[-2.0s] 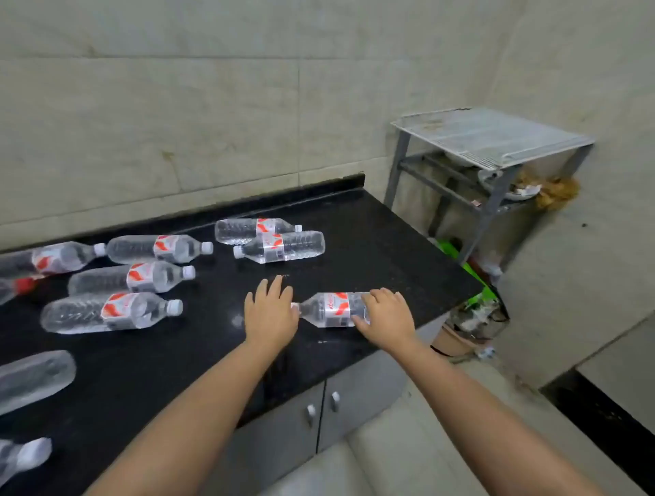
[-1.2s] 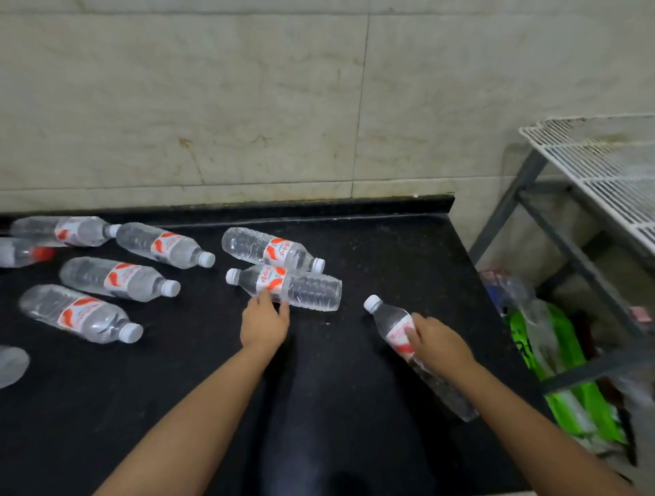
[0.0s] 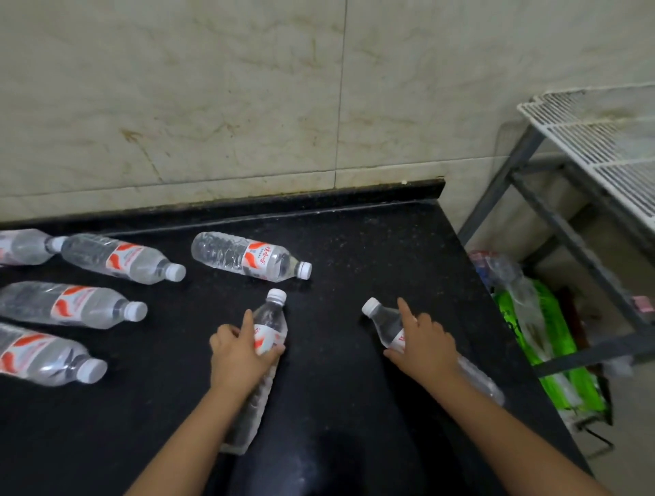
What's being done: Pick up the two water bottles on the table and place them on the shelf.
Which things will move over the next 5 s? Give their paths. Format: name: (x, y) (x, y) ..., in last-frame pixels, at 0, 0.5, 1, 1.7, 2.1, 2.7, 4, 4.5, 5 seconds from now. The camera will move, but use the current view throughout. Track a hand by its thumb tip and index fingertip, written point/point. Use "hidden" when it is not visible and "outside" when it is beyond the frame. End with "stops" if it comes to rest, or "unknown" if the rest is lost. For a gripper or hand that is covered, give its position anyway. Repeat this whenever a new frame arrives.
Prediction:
clear water bottle with red and white label: (432, 353) (454, 352) outside outside outside outside outside outside outside
clear water bottle with red and white label: (256, 368) (258, 362) outside outside outside outside outside outside outside
left hand: (280, 340)/(245, 305) (279, 353)/(272, 303) outside outside outside outside outside outside outside
right hand: (381, 344)/(401, 291) (418, 335)/(427, 282) outside outside outside outside outside outside outside

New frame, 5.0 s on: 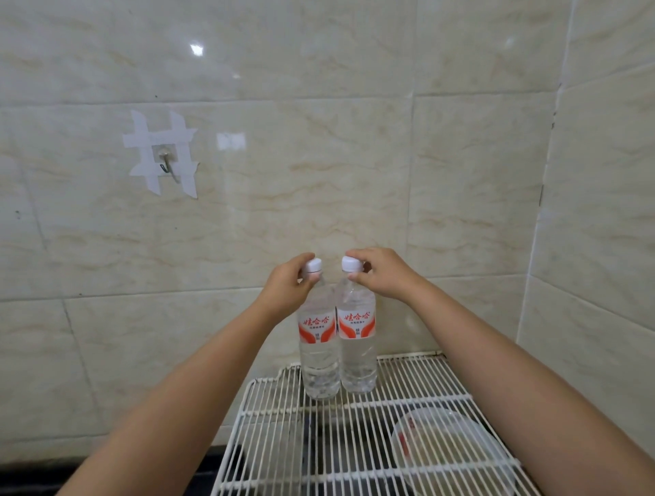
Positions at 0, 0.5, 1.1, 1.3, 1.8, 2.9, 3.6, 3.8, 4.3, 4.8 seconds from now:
left hand: (317, 272)/(310, 252) (322, 277)/(307, 244) outside unknown
right hand: (347, 272)/(344, 253) (348, 274)/(349, 241) outside unknown

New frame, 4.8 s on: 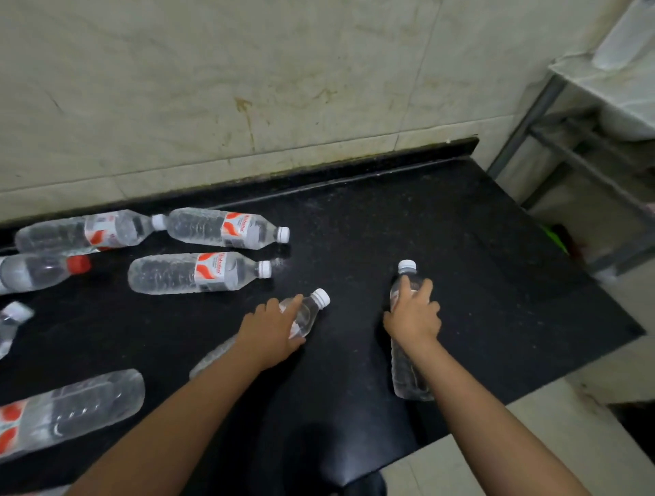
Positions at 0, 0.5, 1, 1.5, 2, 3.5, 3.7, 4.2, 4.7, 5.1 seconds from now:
clear water bottle with red and white label: (411, 332) (452, 334) outside outside outside outside outside outside outside outside
clear water bottle with red and white label: (262, 336) (348, 309) outside outside outside outside outside outside outside outside
left hand: (306, 331)/(301, 286) (385, 296)/(356, 250) outside outside outside outside outside outside outside outside
right hand: (385, 311)/(406, 275) (436, 308)/(454, 267) outside outside outside outside outside outside outside outside

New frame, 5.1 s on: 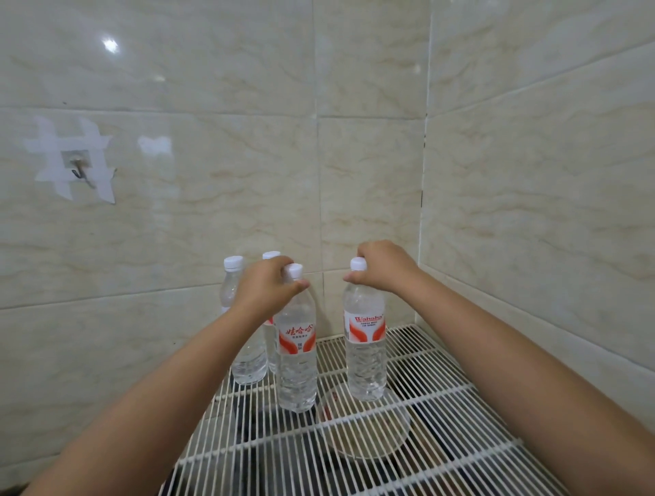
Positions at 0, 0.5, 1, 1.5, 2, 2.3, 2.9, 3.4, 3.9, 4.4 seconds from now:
clear water bottle with red and white label: (364, 329) (361, 335) (361, 333) (357, 304) (347, 303) (346, 304) (345, 304) (347, 292) stops
clear water bottle with red and white label: (296, 340) (295, 339) (297, 336) (318, 304) (313, 309) (314, 310) (313, 308) stops
left hand: (309, 275)/(294, 262) (306, 276)/(290, 261) (307, 272)/(295, 264) (322, 249)/(310, 249) (318, 257)/(304, 257) (320, 258)/(305, 257) (311, 268)/(307, 245) (41, 402)/(42, 368) unknown
right hand: (341, 275)/(361, 263) (352, 282)/(338, 267) (348, 275)/(351, 275) (342, 256)/(342, 237) (334, 260)/(332, 243) (333, 258)/(332, 240) (331, 260)/(336, 244) (138, 353)/(148, 339) unknown

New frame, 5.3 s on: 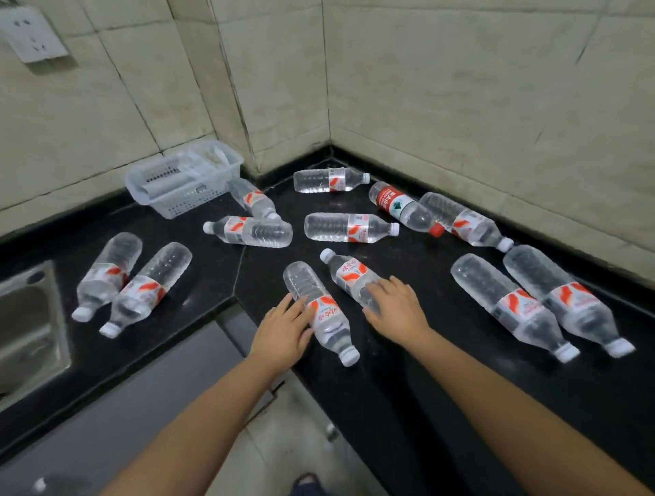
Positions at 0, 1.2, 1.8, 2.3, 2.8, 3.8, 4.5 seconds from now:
clear water bottle with red and white label: (355, 280) (476, 354) outside hidden hidden hidden hidden
clear water bottle with red and white label: (320, 310) (344, 296) (520, 486) hidden hidden hidden hidden
left hand: (316, 330)/(311, 318) (333, 335)/(364, 302) outside/(608, 457) unknown
right hand: (363, 307)/(367, 281) (443, 324)/(475, 296) outside unknown

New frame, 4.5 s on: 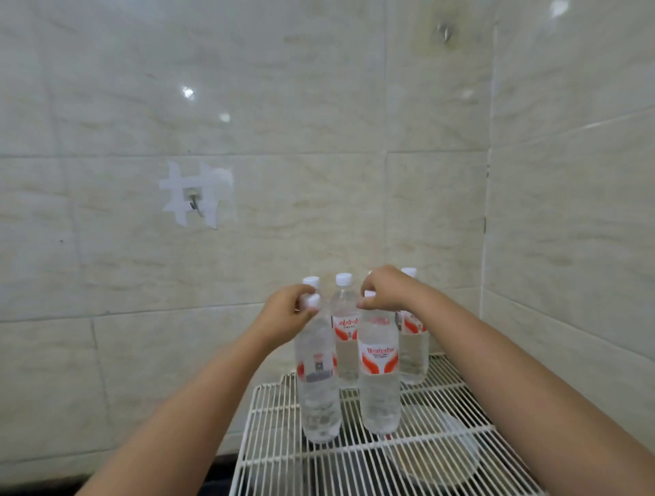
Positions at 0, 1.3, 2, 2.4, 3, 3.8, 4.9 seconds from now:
clear water bottle with red and white label: (378, 361) (364, 363) (354, 344) (357, 345) (360, 346) hidden hidden
clear water bottle with red and white label: (317, 368) (309, 364) (318, 349) (323, 350) (322, 352) hidden hidden
left hand: (316, 305)/(311, 285) (322, 302)/(310, 282) (322, 299)/(314, 280) (324, 301)/(314, 272) (233, 371)/(232, 344) unknown
right hand: (357, 302)/(375, 307) (353, 300)/(352, 289) (342, 290)/(345, 286) (344, 300)/(341, 272) (281, 349)/(279, 327) unknown

